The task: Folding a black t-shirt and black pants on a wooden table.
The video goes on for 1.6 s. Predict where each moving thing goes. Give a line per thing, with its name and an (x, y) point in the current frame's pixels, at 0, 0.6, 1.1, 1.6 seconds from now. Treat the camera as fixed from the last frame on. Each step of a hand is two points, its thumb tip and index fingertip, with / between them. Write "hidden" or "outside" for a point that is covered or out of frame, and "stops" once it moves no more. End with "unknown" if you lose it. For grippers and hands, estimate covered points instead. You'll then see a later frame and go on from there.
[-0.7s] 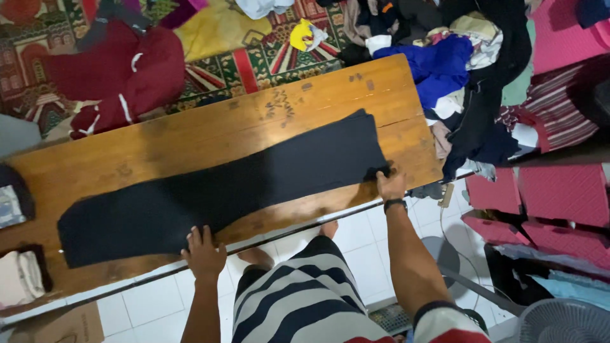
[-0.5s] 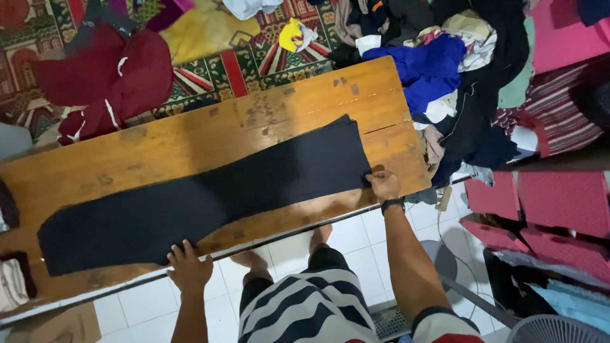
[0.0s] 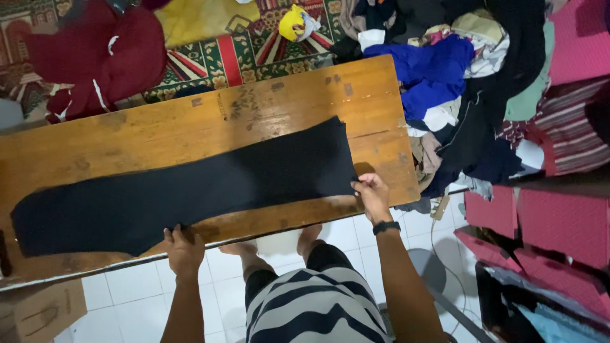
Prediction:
black pants: (186, 195) (222, 203) (231, 204) (224, 206)
left hand: (198, 235)/(177, 224) (287, 235)/(273, 217) (296, 236)/(280, 220) (219, 235)/(220, 237)
right hand: (353, 184)/(360, 182) (363, 141)/(367, 142) (370, 142)/(375, 134) (371, 183)/(379, 170)

